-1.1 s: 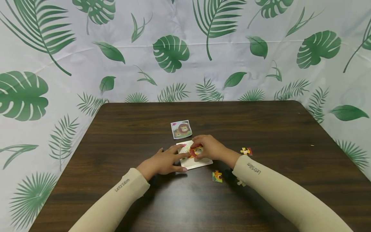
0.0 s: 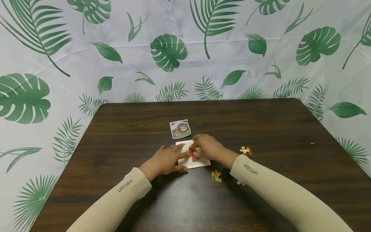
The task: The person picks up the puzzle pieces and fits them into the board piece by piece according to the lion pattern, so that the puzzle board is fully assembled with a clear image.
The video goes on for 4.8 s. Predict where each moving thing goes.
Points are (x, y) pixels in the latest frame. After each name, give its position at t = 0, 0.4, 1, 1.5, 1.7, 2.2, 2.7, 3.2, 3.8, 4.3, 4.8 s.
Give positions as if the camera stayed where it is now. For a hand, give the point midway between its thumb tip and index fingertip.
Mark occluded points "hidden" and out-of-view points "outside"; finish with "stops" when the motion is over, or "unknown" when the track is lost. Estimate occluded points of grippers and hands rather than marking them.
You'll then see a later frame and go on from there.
yellow lion face puzzle piece: (246, 150) (246, 150) (246, 150) (246, 150) (246, 151) (246, 150) (216, 147) (199, 150) stops
left hand: (190, 162) (190, 160) (189, 159) (188, 158) (188, 158) (182, 158) (181, 159) unknown
right hand: (193, 155) (194, 155) (214, 145) (244, 147) (249, 150) (250, 152) (221, 148) (204, 151) stops

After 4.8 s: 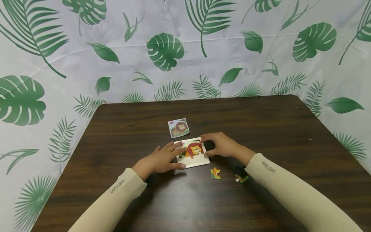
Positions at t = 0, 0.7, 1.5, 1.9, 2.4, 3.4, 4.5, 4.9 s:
orange and green lion cub puzzle piece: (215, 173) (215, 173) (215, 173) (215, 173) (214, 173) (210, 166) (185, 158) (186, 158)
left hand: (187, 158) (198, 160) (198, 159) (189, 157) (179, 157) unknown
right hand: (203, 149) (218, 158) (217, 171) (216, 173) (217, 174) (214, 168) (190, 161) (190, 160)

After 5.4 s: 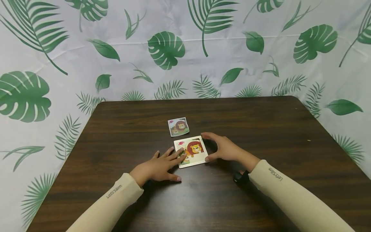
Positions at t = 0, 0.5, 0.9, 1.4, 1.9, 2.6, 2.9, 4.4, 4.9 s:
right hand: (204, 146) (205, 153) (204, 154) (205, 154) (201, 158) unknown

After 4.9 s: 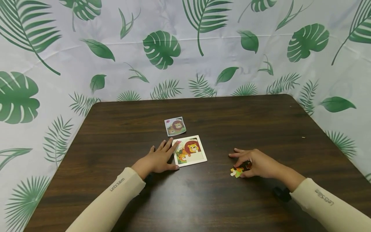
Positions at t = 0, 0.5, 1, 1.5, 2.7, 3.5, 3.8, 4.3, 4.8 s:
green, orange and white puzzle piece: (237, 172) (214, 162) (189, 157) stops
right hand: (238, 172) (216, 162) (193, 157) (192, 157) (197, 156) (204, 152) (223, 149) (249, 166) (251, 170)

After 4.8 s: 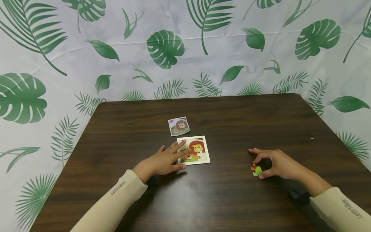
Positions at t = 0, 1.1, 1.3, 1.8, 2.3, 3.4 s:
green and red corner puzzle piece: (256, 170) (209, 155) (204, 154) stops
right hand: (256, 172) (210, 155) (205, 155) stops

